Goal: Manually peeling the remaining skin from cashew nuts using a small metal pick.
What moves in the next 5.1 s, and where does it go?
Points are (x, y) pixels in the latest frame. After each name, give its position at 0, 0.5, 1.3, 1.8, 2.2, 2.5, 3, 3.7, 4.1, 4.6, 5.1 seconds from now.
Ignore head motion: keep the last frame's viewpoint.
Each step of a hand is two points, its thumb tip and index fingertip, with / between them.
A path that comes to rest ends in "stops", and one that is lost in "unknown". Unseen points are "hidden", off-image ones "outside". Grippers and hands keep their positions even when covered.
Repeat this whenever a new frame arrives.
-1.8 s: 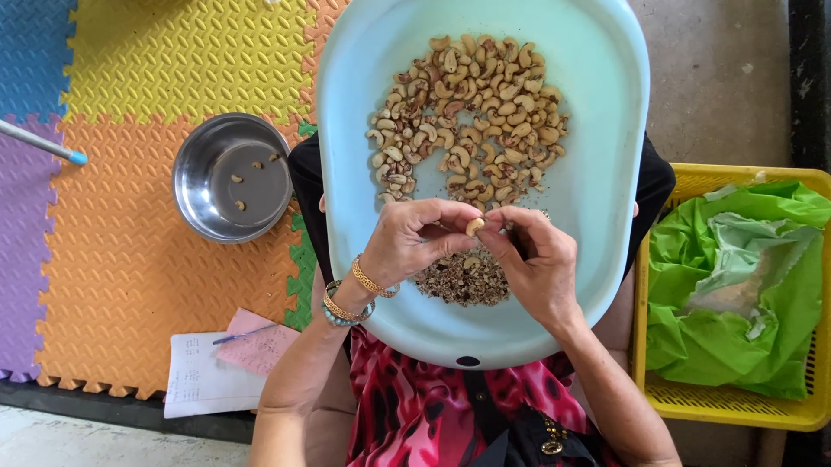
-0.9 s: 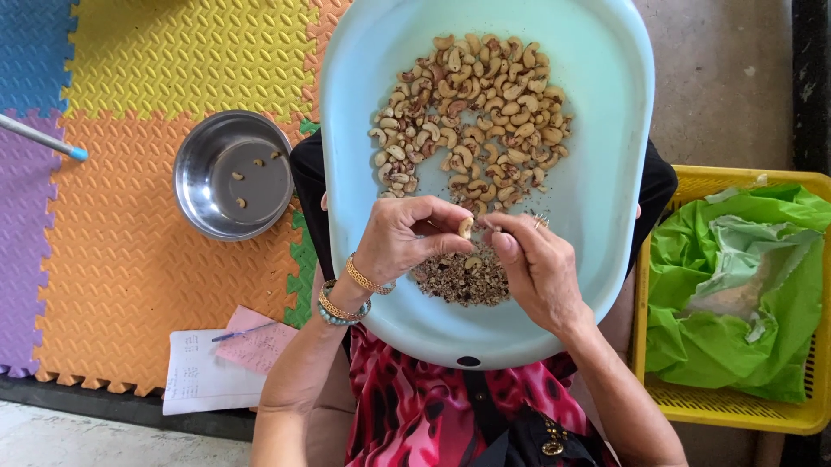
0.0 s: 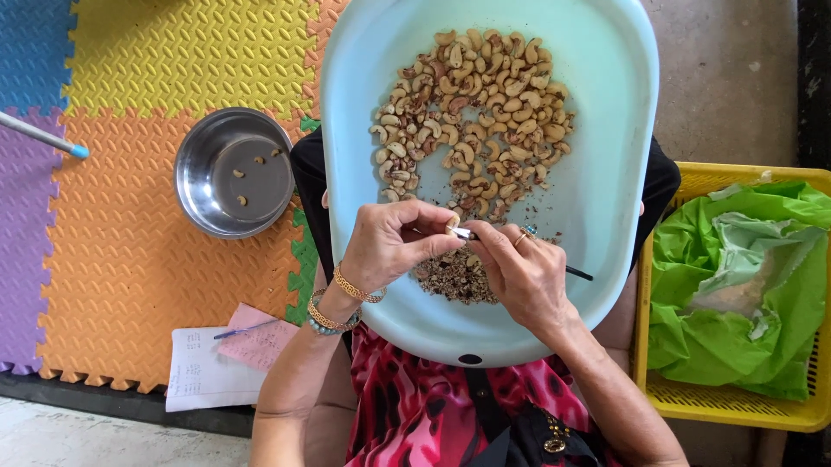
small black-handled metal pick: (519, 252) (519, 247) (511, 258) (521, 254) (521, 253) (518, 257) (510, 256) (517, 250) (511, 259) (513, 253) (530, 218)
cashew nut: (452, 223) (443, 235) (442, 235) (443, 236) (442, 239) (443, 237) (442, 242) (446, 250) (440, 243) (444, 251) (250, 158)
left hand: (456, 245)/(452, 221) (446, 257)/(445, 232) (442, 252)/(444, 225) (443, 252)/(443, 229) (445, 259)/(441, 233) (448, 256)/(441, 229) (442, 255)/(443, 234) (448, 268)/(449, 246) (450, 261)/(439, 235) (449, 267)/(440, 245) (243, 149)/(200, 140)
right hand: (477, 239)/(472, 224) (486, 234)/(473, 217) (469, 249)/(460, 235) (475, 243)/(467, 225) (481, 240)/(474, 224) (471, 245)/(466, 230) (473, 248)/(463, 234) (479, 238)/(473, 223) (467, 248)/(462, 235) (475, 238)/(465, 226) (519, 210)/(507, 198)

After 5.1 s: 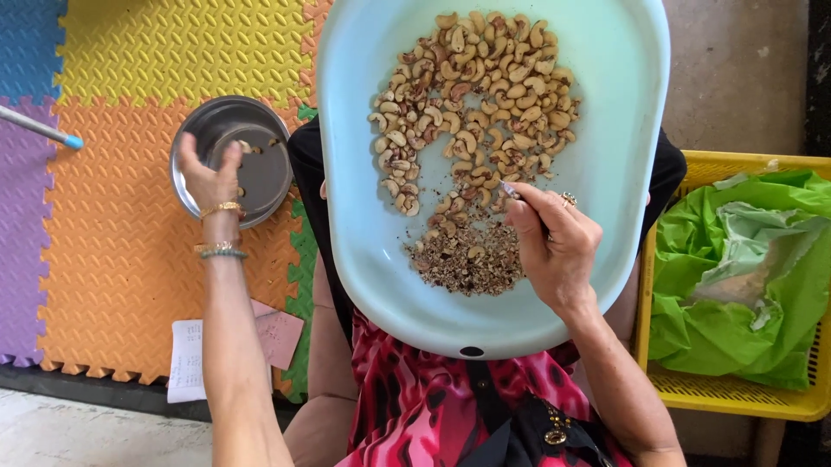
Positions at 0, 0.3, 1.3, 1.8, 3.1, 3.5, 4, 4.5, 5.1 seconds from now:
small black-handled metal pick: (530, 208) (535, 193) (593, 168) (606, 175) (617, 166) (545, 196) (534, 204) (556, 194) (568, 183)
light blue plastic basin: (492, 147) (492, 147) (493, 138) (490, 162) (486, 168) stops
cashew nut: (244, 147) (249, 118) stops
cashew nut: hidden hidden hidden hidden hidden (504, 187) (474, 173) hidden hidden
left hand: (237, 138)/(193, 129) (440, 237)/(470, 206) (471, 369)/(487, 318) (453, 364)/(476, 323) (519, 192)/(519, 186) (494, 213)/(509, 177) (465, 194)/(478, 161) (509, 210)/(512, 203) (502, 195)/(519, 181)
right hand: (519, 199)/(507, 187) (533, 196)/(521, 183) (589, 169)/(572, 155) (601, 179)/(584, 164) (612, 172)/(591, 158) (549, 199)/(526, 185) (534, 208)/(512, 192) (560, 197)/(535, 184) (572, 190)/(543, 180)

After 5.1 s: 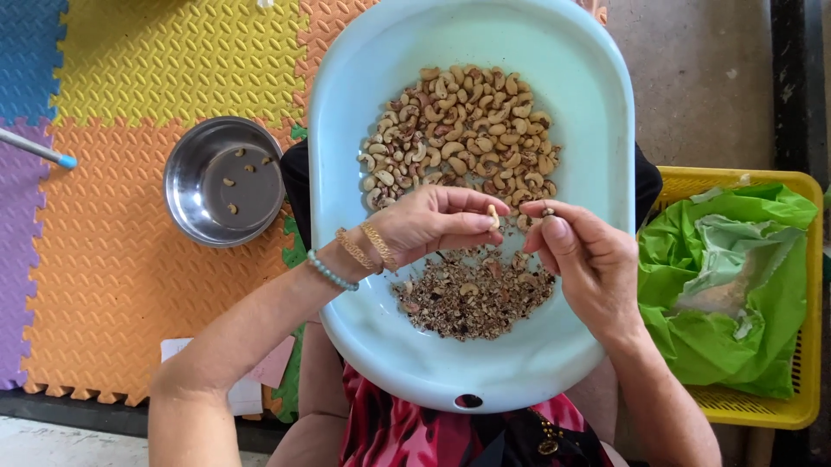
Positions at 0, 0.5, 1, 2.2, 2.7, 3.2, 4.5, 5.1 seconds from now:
small black-handled metal pick: (549, 214) (513, 226) (521, 241) (513, 221) (507, 232) (508, 233) (529, 240) (528, 229)
cashew nut: hidden (435, 209) (429, 223) hidden hidden hidden hidden (429, 173)
cashew nut: (492, 217) (465, 210) (464, 222) (469, 212) (461, 207) (459, 207) (457, 203) (414, 204)
left hand: (488, 224)/(504, 211) (462, 223)/(477, 194) (469, 238)/(485, 213) (459, 227)/(470, 199) (449, 218)/(463, 192) (447, 217)/(462, 191) (446, 215)/(459, 195) (416, 177)/(443, 158)
right hand: (553, 221)/(527, 211) (517, 230)/(498, 214) (499, 240)/(493, 220) (508, 220)/(493, 202) (494, 230)/(484, 213) (499, 230)/(484, 213) (494, 228)/(481, 206) (511, 225)/(496, 192)

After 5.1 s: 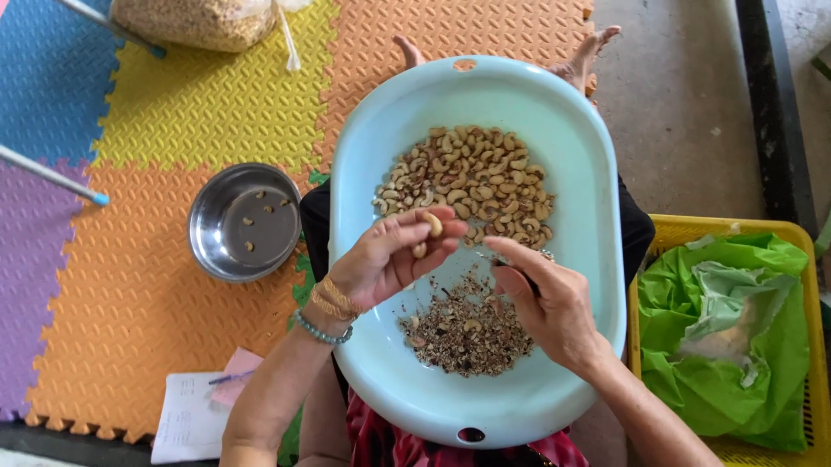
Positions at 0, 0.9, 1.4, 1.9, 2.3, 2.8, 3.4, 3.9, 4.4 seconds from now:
small black-handled metal pick: (519, 272) (505, 260) (516, 264) (512, 259) (529, 277) (532, 268) (529, 278) (530, 277) (522, 252)
cashew nut: (432, 223) (443, 240) (475, 256) (470, 241) (470, 237) (474, 260) (464, 241) (461, 257) (248, 225)
left hand: (421, 226)/(445, 210) (440, 246)/(450, 231) (461, 261)/(468, 247) (458, 251)/(466, 231) (456, 247)/(467, 227) (455, 260)/(470, 244) (446, 248)/(461, 232) (445, 258)/(459, 244) (246, 231)/(245, 219)
right hand: (504, 269)/(490, 240) (488, 257)/(479, 238) (486, 256)/(481, 243) (505, 257)/(489, 237) (501, 263)/(488, 243) (513, 255)/(495, 237) (499, 267)/(485, 250) (501, 262)/(485, 242) (524, 257)/(514, 238)

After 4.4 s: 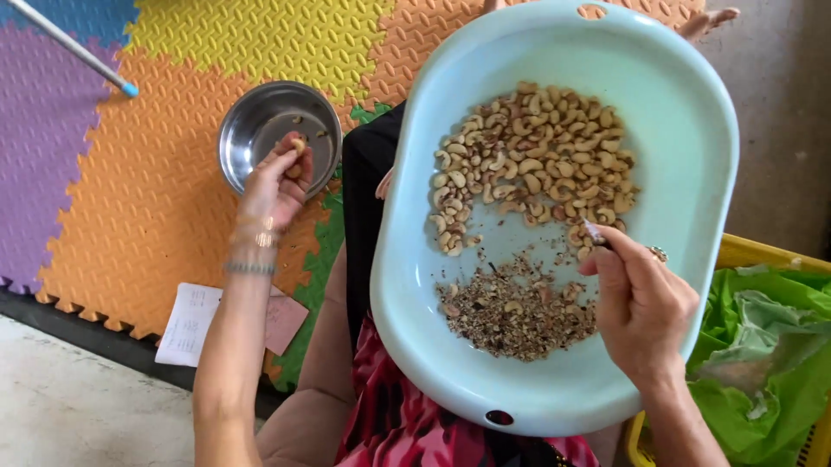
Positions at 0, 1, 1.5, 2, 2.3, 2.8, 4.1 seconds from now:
small black-handled metal pick: (602, 241) (586, 251) (591, 250) (595, 252) (599, 250) (612, 242) (660, 237)
cashew nut: (297, 145) (361, 167) stops
left hand: (292, 151)/(293, 138) (461, 250)/(455, 262) (537, 283)/(530, 288) (511, 278)/(507, 290) (546, 225)/(541, 230) (592, 227)/(583, 232) (548, 227)/(552, 246)
right hand: (602, 247)/(598, 225) (588, 257)/(583, 235) (595, 258)/(590, 235) (595, 259)/(591, 236) (600, 257)/(597, 235) (609, 253)/(610, 228) (659, 246)/(651, 224)

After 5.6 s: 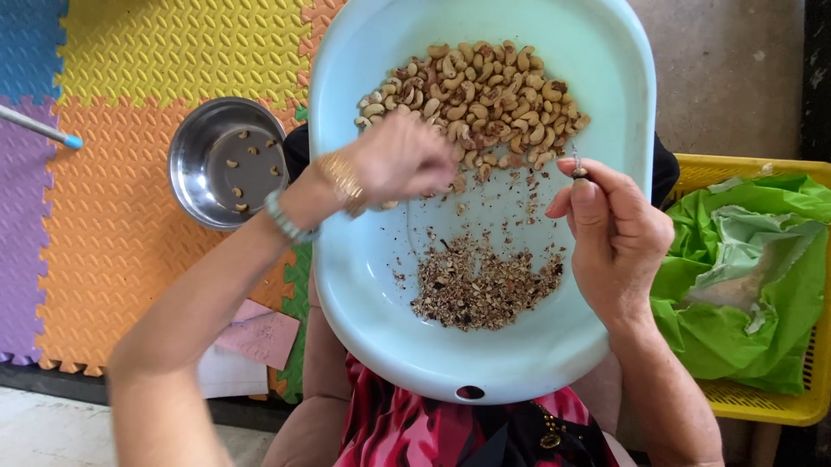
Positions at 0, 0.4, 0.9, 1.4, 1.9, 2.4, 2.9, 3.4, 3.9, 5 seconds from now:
small black-handled metal pick: (579, 174) (578, 172) (572, 170) (576, 170) (556, 195) (558, 200) (554, 205) (543, 206) (543, 232) (549, 231)
cashew nut: hidden hidden hidden (464, 123) (514, 178) (508, 199) (502, 201) (483, 177) (478, 175) (473, 183)
left hand: (446, 175)/(441, 182) (424, 133)/(426, 133) (436, 115)/(440, 118) (450, 109)/(453, 110) (506, 185)/(518, 166) (503, 224)/(520, 180) (505, 227)/(517, 182) (485, 208)/(491, 160) (477, 208)/(483, 156) (475, 213)/(475, 165)
right hand: (579, 185)/(569, 165) (578, 184)/(568, 163) (572, 182)/(560, 161) (579, 178)/(559, 161) (525, 185)/(532, 166) (521, 197)/(532, 183) (515, 198)/(528, 186) (537, 212)/(516, 178) (510, 215)/(493, 199) (506, 214)/(493, 201)

